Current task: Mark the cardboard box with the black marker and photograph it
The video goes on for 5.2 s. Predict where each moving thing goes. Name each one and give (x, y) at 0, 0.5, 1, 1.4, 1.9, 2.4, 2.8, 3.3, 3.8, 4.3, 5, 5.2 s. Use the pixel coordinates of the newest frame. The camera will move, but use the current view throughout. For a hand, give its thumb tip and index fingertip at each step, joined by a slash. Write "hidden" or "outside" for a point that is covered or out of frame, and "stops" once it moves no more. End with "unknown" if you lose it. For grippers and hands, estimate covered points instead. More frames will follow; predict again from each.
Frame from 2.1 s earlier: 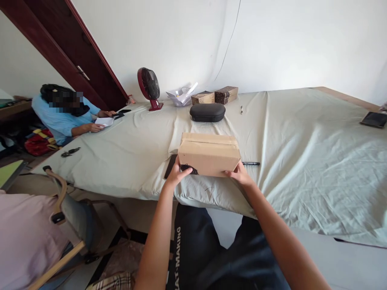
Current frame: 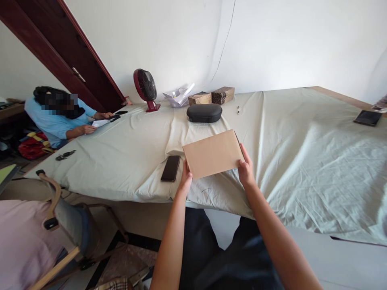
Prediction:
cardboard box with black scribble: (213, 155) (208, 157) (217, 167) (215, 174) (220, 167) (217, 166) (214, 165) (218, 164) (215, 165) stops
left hand: (190, 173)/(189, 158) (198, 181)/(194, 172) (198, 187)/(188, 149) (196, 191)/(203, 184) (203, 199)/(185, 154) (208, 177)/(205, 169) (207, 174)/(200, 162) (210, 184)/(196, 158) (207, 183)/(201, 165) (203, 179)/(198, 163) (203, 178)/(200, 165) (202, 177)/(201, 166)

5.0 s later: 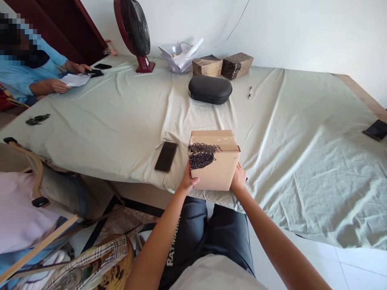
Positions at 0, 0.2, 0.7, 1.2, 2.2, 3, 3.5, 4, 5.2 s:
cardboard box with black scribble: (213, 160) (213, 162) (214, 161) (213, 160) (218, 167) (221, 164) (223, 164) (205, 153) (194, 147)
black marker: hidden hidden hidden hidden (231, 145) (244, 170) (236, 169) (285, 202) (234, 164)
left hand: (200, 179)/(198, 159) (199, 178)/(198, 159) (200, 179)/(198, 159) (201, 179)/(196, 156) (207, 185)/(197, 156) (210, 189)/(200, 158) (211, 189)/(199, 157) (199, 177)/(195, 159) (186, 165)/(188, 156)
right hand: (229, 167)/(226, 166) (230, 168)/(226, 167) (232, 169)/(227, 170) (233, 174)/(229, 163) (213, 149)/(213, 151) (221, 166)/(224, 169) (219, 166)/(220, 170) (265, 180)/(269, 176) (226, 158)/(226, 156)

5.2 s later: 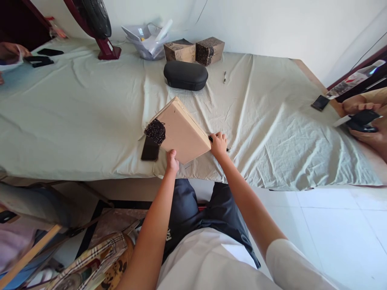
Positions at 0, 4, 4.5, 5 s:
cardboard box with black scribble: (179, 131) (198, 140) (202, 140) (207, 138)
black marker: (218, 143) (237, 148) stops
left hand: (173, 149)/(174, 142) (170, 136)/(171, 120) (192, 140)/(191, 113) (184, 151)/(180, 135)
right hand: (210, 139)/(210, 138) (200, 168)/(214, 140) (215, 160)/(215, 142) (222, 157)/(228, 133)

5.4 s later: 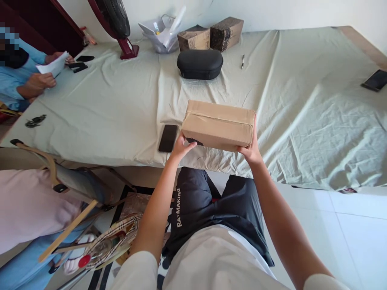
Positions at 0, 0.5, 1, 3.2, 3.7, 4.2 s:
cardboard box with black scribble: (218, 126) (216, 135) (217, 132) (229, 158) (221, 150) (221, 145)
left hand: (196, 144)/(194, 130) (193, 145)/(189, 125) (190, 152)/(179, 127) (209, 172)/(204, 143) (203, 180)/(198, 142) (211, 165)/(203, 142)

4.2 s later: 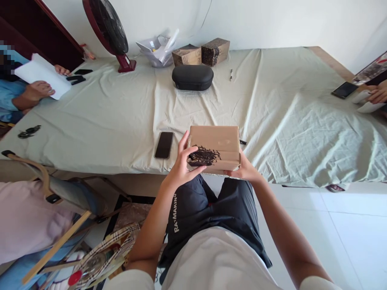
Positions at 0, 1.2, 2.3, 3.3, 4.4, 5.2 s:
cardboard box with black scribble: (213, 149) (209, 154) (206, 154) (209, 158) (206, 158) (205, 158)
black marker: (242, 142) (242, 142) (241, 161) (212, 119) (263, 154) (233, 149)
left hand: (205, 167)/(196, 146) (199, 162)/(190, 142) (196, 160)/(189, 143) (201, 172)/(190, 149) (199, 174)/(188, 153) (199, 174)/(189, 154)
right hand: (224, 173)/(230, 138) (236, 143)/(232, 135) (235, 157)/(230, 155) (201, 128)/(203, 131) (255, 152)/(257, 148) (231, 150)/(229, 146)

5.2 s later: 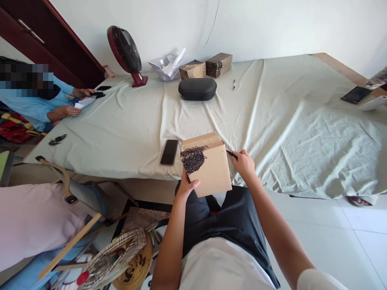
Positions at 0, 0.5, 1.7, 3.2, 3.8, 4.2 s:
cardboard box with black scribble: (206, 164) (206, 165) (206, 164) (211, 158) (210, 158) (209, 149)
black marker: (235, 156) (228, 146) (231, 142) (234, 162) (234, 162) hidden
black smartphone: (169, 152) (169, 152) (169, 152) (170, 152) (144, 158) (173, 161)
left hand: (200, 180)/(192, 161) (200, 180)/(192, 162) (200, 181)/(192, 162) (178, 156)/(163, 151) (159, 154)/(140, 153) (188, 159)/(168, 155)
right hand: (234, 157)/(231, 153) (227, 148)/(224, 148) (224, 142)/(221, 141) (220, 177)/(224, 152) (219, 175)/(224, 151) (221, 166)/(226, 143)

